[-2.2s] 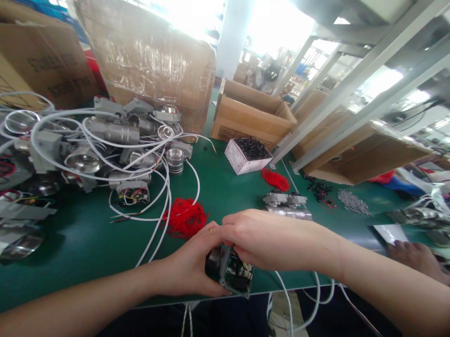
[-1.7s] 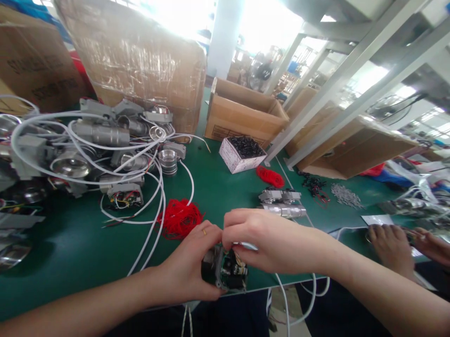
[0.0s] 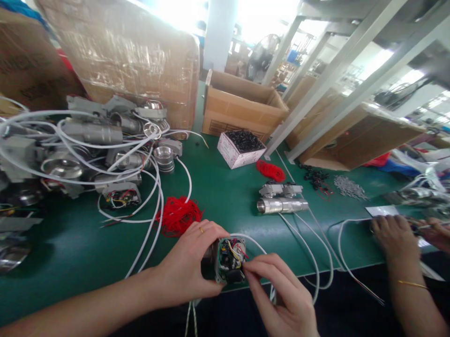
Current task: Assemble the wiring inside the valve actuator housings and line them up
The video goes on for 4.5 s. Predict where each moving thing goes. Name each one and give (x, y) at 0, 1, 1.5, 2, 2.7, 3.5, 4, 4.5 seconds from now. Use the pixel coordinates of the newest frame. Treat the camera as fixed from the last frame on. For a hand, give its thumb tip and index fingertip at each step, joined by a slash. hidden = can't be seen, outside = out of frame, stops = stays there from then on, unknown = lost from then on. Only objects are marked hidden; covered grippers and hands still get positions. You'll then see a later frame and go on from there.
thin red rubber sealing ring: hidden hidden (186, 198) (220, 174) (267, 222) (236, 258) stops
left hand: (222, 276)/(233, 249) (231, 299)/(232, 250) (230, 298)/(230, 247) (230, 285)/(228, 240) (231, 278)/(235, 240) (230, 249)/(236, 245) (231, 239)/(240, 242) unknown
right hand: (255, 272)/(246, 275) (196, 214)/(189, 214) (191, 194)/(189, 200) (235, 168)/(239, 170) (276, 236)/(284, 240) (238, 256)/(239, 261) (235, 246)/(232, 252) (228, 241)/(227, 248)

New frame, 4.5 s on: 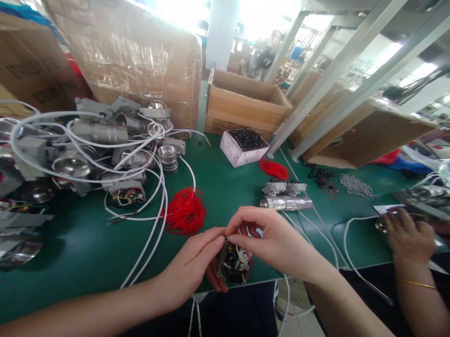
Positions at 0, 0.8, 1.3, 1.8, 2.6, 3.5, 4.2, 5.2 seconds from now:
right hand: (230, 237)/(229, 243) (234, 236)/(231, 242) (240, 239)/(237, 241) (234, 233)/(236, 240) (241, 240)/(243, 245) (237, 235)/(237, 240) (242, 239)/(240, 243) (242, 236)/(242, 244)

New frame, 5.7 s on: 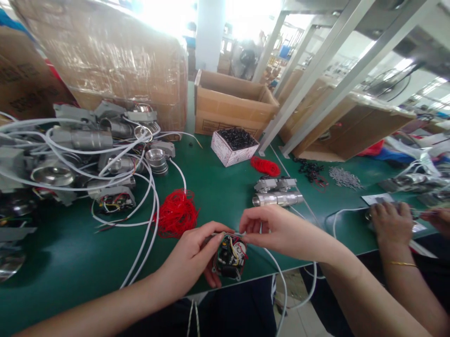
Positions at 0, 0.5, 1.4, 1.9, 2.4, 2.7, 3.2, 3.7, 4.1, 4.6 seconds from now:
steel valve with open grey actuator and white cable: (229, 256) (231, 252) (232, 251) (232, 253) (231, 251) (231, 251) (230, 250) (232, 250) (231, 247) (233, 245)
left hand: (228, 235)/(233, 238) (229, 245)/(232, 229) (229, 246)/(231, 229) (230, 247)/(231, 231) (229, 246)/(230, 230) (228, 243)/(230, 230) (229, 245)/(231, 230) (229, 253)/(232, 225) (227, 268)/(229, 223) (235, 274)/(230, 230)
right hand: (242, 240)/(242, 242) (241, 253)/(233, 235) (242, 245)/(234, 236) (241, 257)/(234, 240) (241, 262)/(237, 234) (248, 260)/(244, 245) (250, 259)/(242, 263) (244, 247)/(242, 241) (240, 265)/(241, 239) (236, 269)/(239, 235)

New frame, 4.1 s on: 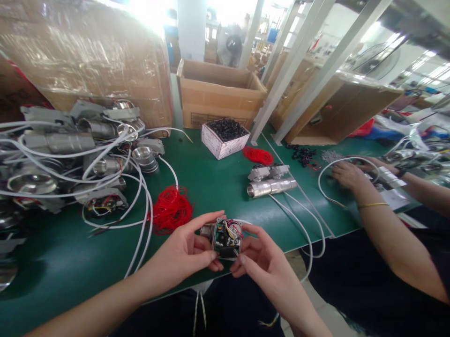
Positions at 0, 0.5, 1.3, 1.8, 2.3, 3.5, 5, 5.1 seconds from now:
steel valve with open grey actuator and white cable: (226, 238) (227, 236) (228, 238) (227, 237) (228, 238) (227, 236) (215, 226) (215, 227)
left hand: (222, 258)/(223, 215) (230, 262)/(225, 222) (228, 263)/(225, 222) (230, 261)/(226, 221) (231, 261)/(226, 220) (230, 259)/(225, 220) (218, 244)/(216, 211) (218, 245)/(216, 211)
right hand: (235, 253)/(236, 229) (231, 257)/(233, 226) (240, 224)/(233, 225) (237, 244)/(233, 223) (237, 256)/(238, 224) (232, 253)/(234, 226) (208, 130)/(210, 124) (210, 128)/(213, 123)

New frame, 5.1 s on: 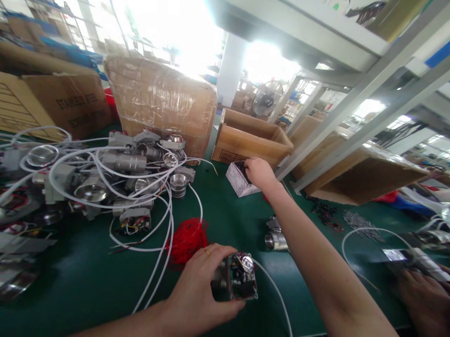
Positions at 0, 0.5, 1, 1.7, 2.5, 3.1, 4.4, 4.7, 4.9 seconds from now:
steel valve with open grey actuator and white cable: (236, 277) (238, 282) (238, 283) (247, 259) (256, 237) (260, 235) stops
steel valve with open grey actuator and white cable: (180, 182) (180, 182) (180, 182) (180, 182) (184, 180) (186, 183) (230, 275) outside (256, 315)
small black plastic part: (245, 166) (244, 281) hidden hidden hidden hidden hidden hidden hidden
right hand: (240, 167)/(243, 163) (248, 273)/(243, 282) (249, 289)/(238, 295) (297, 249)/(290, 242) (252, 247)/(253, 231) (183, 252)/(183, 230) (204, 273)/(186, 261) (246, 251)/(237, 234) (275, 260)/(263, 247)

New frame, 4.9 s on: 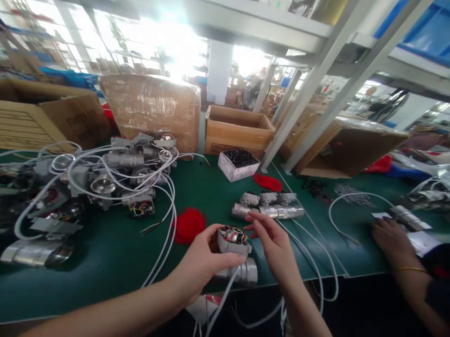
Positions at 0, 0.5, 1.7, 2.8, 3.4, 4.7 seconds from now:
steel valve with open grey actuator and white cable: (235, 255) (230, 251) (223, 252) (223, 254) (224, 251) (214, 259)
left hand: (246, 262)/(237, 233) (235, 266)/(223, 224) (220, 269)/(224, 261) (211, 250)/(213, 255) (231, 288)/(230, 235) (233, 291)/(232, 246)
right hand: (254, 220)/(246, 214) (229, 266)/(237, 242) (233, 280)/(221, 230) (236, 280)/(223, 237) (233, 276)/(224, 239) (225, 214)/(219, 211)

